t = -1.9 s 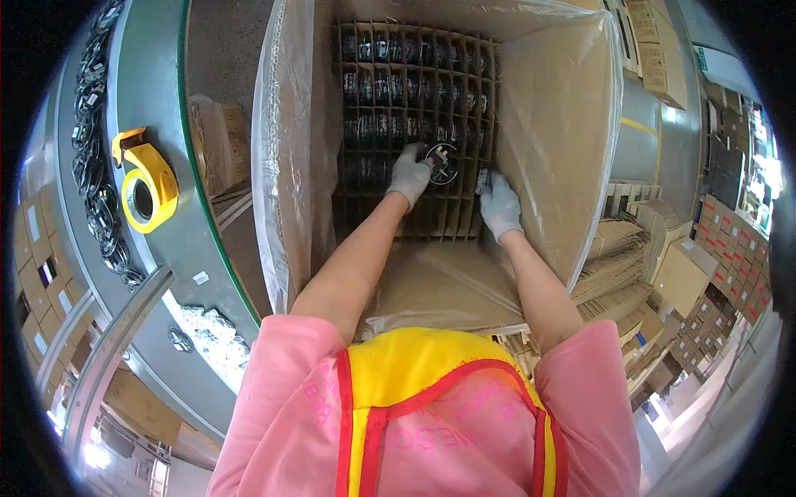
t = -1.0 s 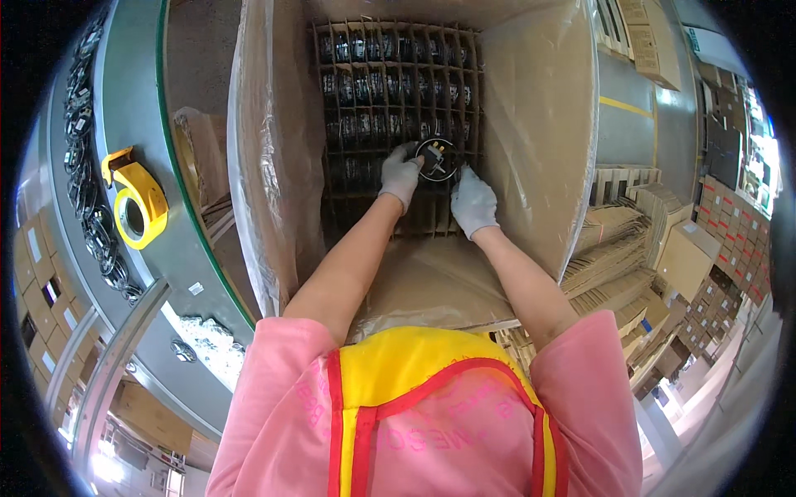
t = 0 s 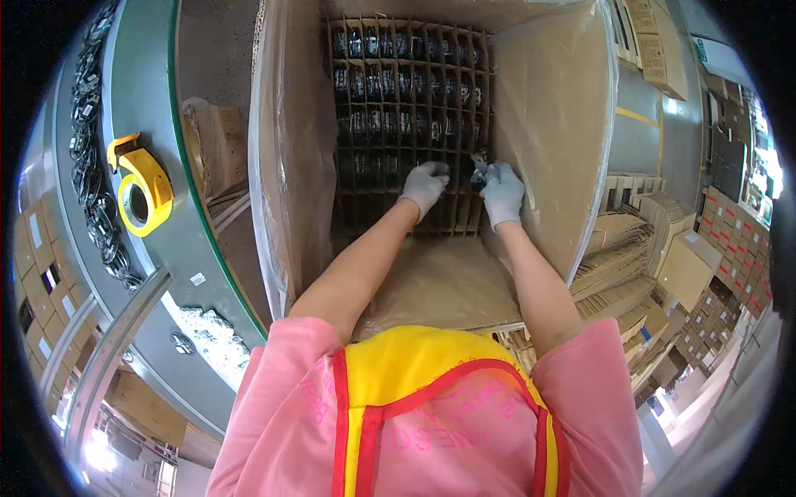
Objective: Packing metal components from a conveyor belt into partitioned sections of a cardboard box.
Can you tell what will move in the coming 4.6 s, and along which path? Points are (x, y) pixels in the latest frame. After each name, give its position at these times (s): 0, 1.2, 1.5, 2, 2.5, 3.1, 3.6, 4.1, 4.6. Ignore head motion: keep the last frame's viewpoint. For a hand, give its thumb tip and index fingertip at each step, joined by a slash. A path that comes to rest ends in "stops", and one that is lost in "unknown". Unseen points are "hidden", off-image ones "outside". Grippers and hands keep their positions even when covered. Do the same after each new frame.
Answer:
bunch of coiled cable components: hidden hidden (170, 374) (180, 341) (168, 304) (177, 337) (195, 362) stops
black coiled cable component: hidden hidden hidden hidden hidden (159, 322) (163, 324) (175, 341) (175, 341)
black coiled cable component: hidden hidden hidden hidden hidden (131, 298) (113, 267) stops
left hand: (450, 177)/(451, 169) (285, 156)/(252, 129) (328, 276)/(305, 251) (189, 316)/(171, 326) (145, 265)/(128, 262) (175, 340)/(158, 344) (167, 332)/(152, 331) (166, 340)/(155, 337) (161, 318)/(153, 310)
right hand: (492, 169)/(490, 169) (413, 185)/(414, 176) (351, 300)/(340, 291) (153, 298)/(157, 288) (96, 206)/(106, 190) (122, 302)/(126, 294) (127, 281)/(117, 281) (123, 272)/(120, 268) (130, 224)/(127, 214)

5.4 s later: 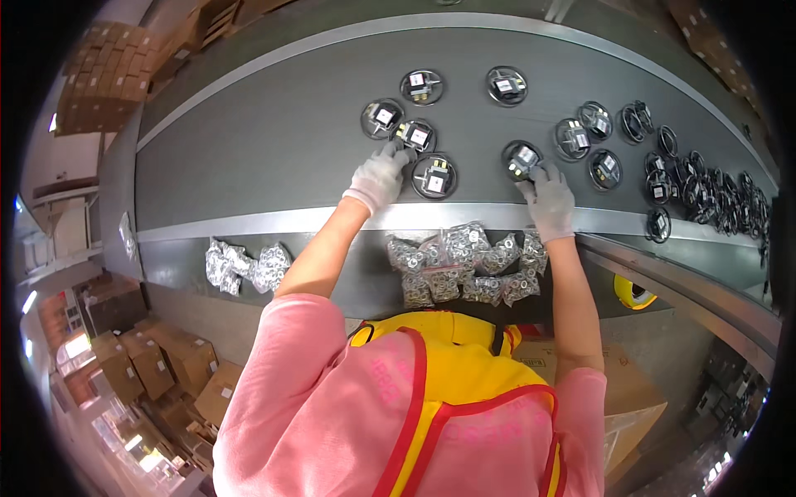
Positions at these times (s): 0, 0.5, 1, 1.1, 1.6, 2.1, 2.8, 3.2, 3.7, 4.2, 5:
bunch of coiled cable components: (382, 119) (350, 130) (373, 128) (399, 135) (401, 88) (485, 67) (547, 113) (555, 142) (563, 141) (430, 73) (334, 104)
bunch of coiled cable components: (522, 160) (431, 160) (518, 131) (501, 126) (574, 145) (602, 160) (618, 100) (640, 125) (665, 123) (584, 82) (551, 85)
black coiled cable component: (422, 87) (422, 87) (422, 87) (422, 87) (413, 88) (490, 72) hidden hidden hidden hidden hidden
black coiled cable component: (414, 137) (411, 99) stops
black coiled cable component: (506, 86) (506, 86) (506, 86) (506, 86) (506, 86) (506, 86) (562, 111) hidden hidden hidden hidden
left hand: (399, 174)/(411, 158) (352, 145)/(354, 142) (386, 151)/(385, 146) (401, 167)/(401, 156) (417, 101)/(419, 97) (501, 87)/(496, 77) (554, 135)/(552, 121) (548, 157)/(550, 150) (556, 152)/(557, 146) (426, 90)/(423, 83) (347, 114)/(341, 105)
right hand: (523, 189)/(532, 171) (442, 188)/(442, 182) (505, 153)/(504, 144) (489, 156)/(491, 144) (554, 164)/(555, 164) (579, 177)/(593, 178) (589, 114)/(615, 101) (621, 120)/(636, 129) (652, 120)/(671, 132) (556, 94)/(577, 94) (539, 113)/(549, 93)

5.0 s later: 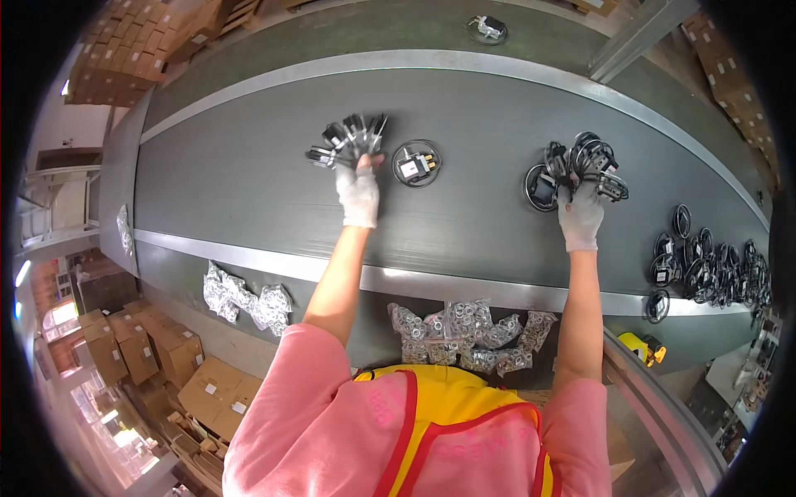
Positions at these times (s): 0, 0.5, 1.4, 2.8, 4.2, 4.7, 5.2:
bunch of coiled cable components: (350, 140) (393, 171) (489, 304) (493, 428) (489, 415) (490, 421) (491, 423)
bunch of coiled cable components: (585, 166) (604, 194) (564, 472) (473, 449) (468, 438) (464, 429) (471, 443)
left hand: (363, 159)/(357, 147) (405, 194)/(404, 182) (479, 315)/(495, 290) (493, 427)/(497, 420) (499, 407)/(503, 394) (499, 416)/(508, 404) (503, 417)/(511, 404)
right hand: (564, 184)/(578, 165) (594, 206)/(608, 202) (539, 473)/(573, 474) (468, 458)/(469, 456) (473, 456)/(472, 452) (464, 445)/(461, 441) (480, 456)/(473, 452)

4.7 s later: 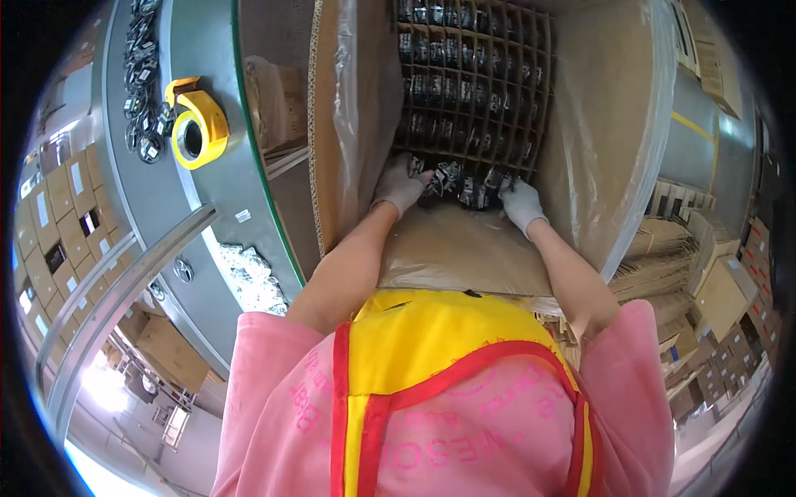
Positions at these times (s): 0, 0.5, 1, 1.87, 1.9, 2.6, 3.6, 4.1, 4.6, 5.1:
bunch of coiled cable components: (435, 178) (437, 177) (456, 173) (452, 175) (452, 175) (456, 173) hidden hidden hidden hidden
left hand: (418, 172)/(404, 156) (417, 166)/(403, 154) (464, 189)/(447, 169) (441, 177)/(432, 161) (447, 181)/(439, 162) (451, 171)/(441, 162) (469, 181)/(462, 162) (476, 192)/(473, 172) (479, 188)/(470, 175) (474, 175)/(465, 164)
right hand: (513, 188)/(513, 189) (516, 174)/(518, 180) (505, 188)/(511, 190) (502, 192)/(510, 198) (503, 191)/(511, 196) (499, 186)/(508, 192) (504, 191)/(512, 197) (507, 189)/(516, 197) (504, 189)/(512, 196) (487, 189)/(494, 184)

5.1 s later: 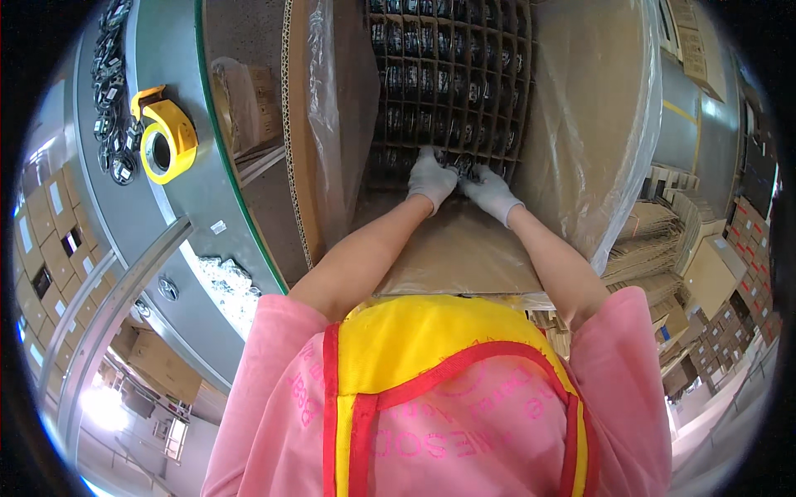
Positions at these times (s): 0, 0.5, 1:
left hand: (451, 167)/(441, 157) (436, 170)/(432, 164) (358, 72)/(351, 76)
right hand: (465, 181)/(472, 175) (464, 189)/(471, 190) (455, 181)/(456, 168)

